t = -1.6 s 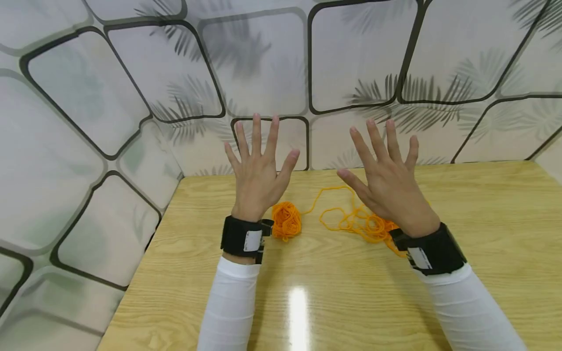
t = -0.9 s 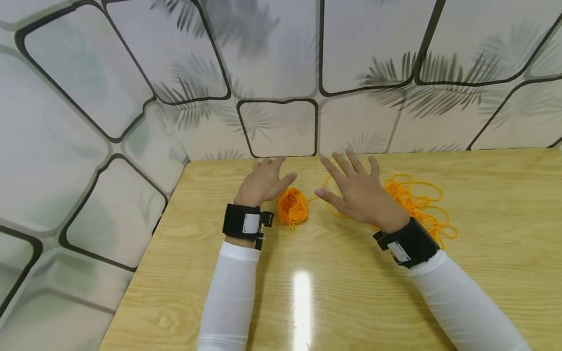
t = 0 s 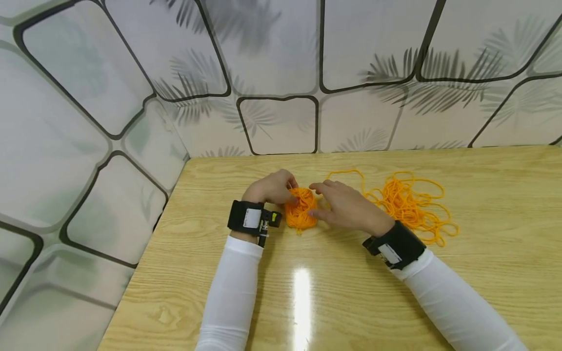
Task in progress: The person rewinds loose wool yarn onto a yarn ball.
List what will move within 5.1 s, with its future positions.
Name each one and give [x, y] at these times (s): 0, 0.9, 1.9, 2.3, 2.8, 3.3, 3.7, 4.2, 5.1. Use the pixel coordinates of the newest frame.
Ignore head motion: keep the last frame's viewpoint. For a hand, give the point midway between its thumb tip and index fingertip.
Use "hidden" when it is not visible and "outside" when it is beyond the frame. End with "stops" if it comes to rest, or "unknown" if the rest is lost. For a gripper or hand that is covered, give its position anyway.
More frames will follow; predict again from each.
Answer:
orange yarn ball: [300, 209] [336, 183] [315, 150] [317, 146] [329, 146] [332, 141] [326, 141] [338, 145] [330, 151]
left hand: [298, 198] [330, 171] [305, 140] [307, 139] [317, 139] [326, 136] [322, 131] [330, 138] [327, 145]
right hand: [309, 200] [330, 184] [362, 162] [354, 165] [352, 164] [340, 177] [329, 189] [333, 189] [348, 175]

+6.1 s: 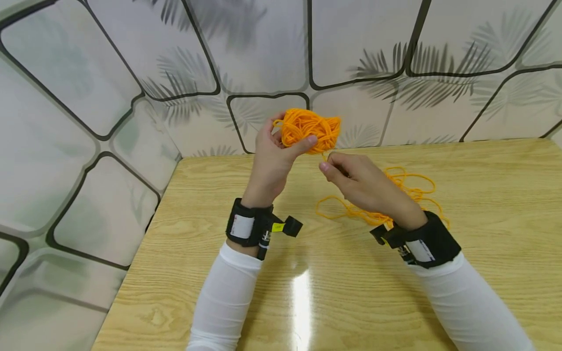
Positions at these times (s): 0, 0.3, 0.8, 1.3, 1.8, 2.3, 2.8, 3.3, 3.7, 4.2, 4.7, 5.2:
orange yarn ball: [310, 132] [311, 140] [330, 175] [337, 188] [334, 181] [321, 151] [311, 140] [305, 134] [302, 130] [324, 169] [338, 195] [342, 191]
left hand: [304, 125] [309, 135] [331, 164] [337, 177] [333, 169] [319, 138] [310, 133] [302, 127] [302, 122] [330, 160] [342, 189] [351, 174]
right hand: [327, 174] [329, 177] [354, 167] [363, 158] [350, 161] [338, 165] [340, 165] [340, 165] [331, 180] [347, 179] [354, 168] [353, 163]

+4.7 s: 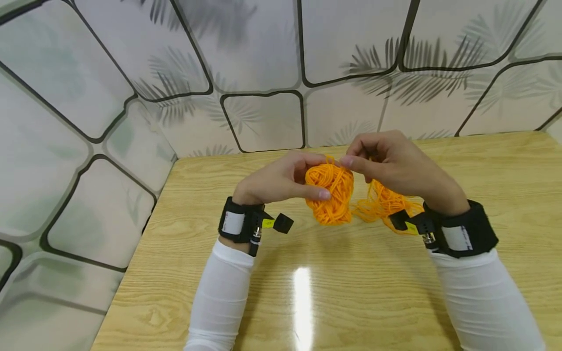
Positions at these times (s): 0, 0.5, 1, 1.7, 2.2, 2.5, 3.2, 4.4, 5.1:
orange yarn ball: [330, 193] [334, 189] [331, 176] [301, 130] [296, 136] [291, 136] [324, 178] [299, 141] [324, 174]
left hand: [334, 187] [343, 172] [329, 149] [295, 115] [293, 121] [290, 122] [332, 164] [302, 123] [333, 160]
right hand: [346, 165] [345, 160] [338, 155] [314, 181] [314, 188] [316, 195] [348, 149] [311, 190] [340, 162]

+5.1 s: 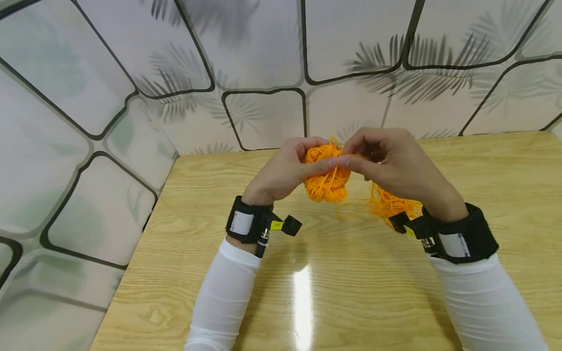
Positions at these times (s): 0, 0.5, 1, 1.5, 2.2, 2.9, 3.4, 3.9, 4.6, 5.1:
orange yarn ball: [327, 174] [332, 190] [320, 158] [297, 139] [328, 173] [333, 178] [307, 141] [299, 143] [330, 169] [328, 169]
left hand: [336, 160] [346, 167] [320, 134] [286, 118] [335, 147] [340, 157] [309, 121] [304, 126] [338, 151] [338, 154]
right hand: [343, 161] [347, 146] [331, 149] [314, 185] [340, 158] [348, 149] [325, 165] [324, 178] [347, 144] [347, 143]

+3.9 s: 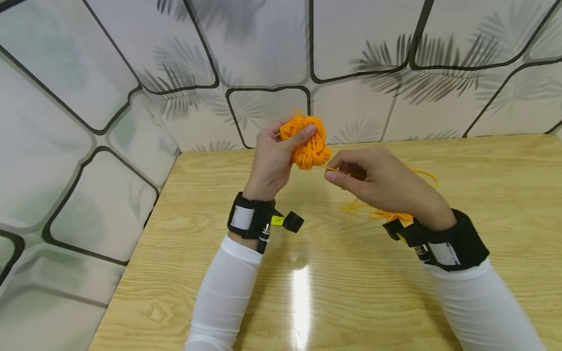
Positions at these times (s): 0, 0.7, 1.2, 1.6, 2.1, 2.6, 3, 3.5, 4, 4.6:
orange yarn ball: [305, 141] [335, 168] [334, 168] [329, 159] [321, 152] [320, 149] [304, 140] [321, 164] [330, 180] [320, 165]
left hand: [310, 124] [344, 150] [344, 153] [338, 138] [329, 133] [324, 127] [304, 118] [329, 137] [344, 150] [329, 139]
right hand: [330, 177] [354, 143] [354, 143] [347, 149] [341, 157] [336, 161] [329, 176] [340, 172] [352, 150] [336, 156]

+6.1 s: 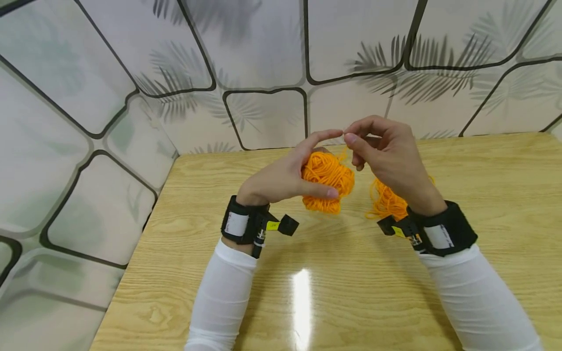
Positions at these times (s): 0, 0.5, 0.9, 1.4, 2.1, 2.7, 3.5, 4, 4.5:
orange yarn ball: [328, 181] [304, 136] [301, 142] [320, 172] [324, 186] [299, 142] [320, 165] [327, 192] [323, 200]
loose orange yarn: [393, 199] [394, 200] [391, 205] [393, 208] [393, 203] [392, 204] [383, 208] stops
left hand: [338, 160] [306, 117] [302, 121] [325, 141] [335, 173] [303, 124] [330, 160] [339, 186] [335, 195]
right hand: [346, 139] [319, 164] [319, 181] [334, 169] [349, 153] [321, 180] [338, 173] [346, 159] [342, 161]

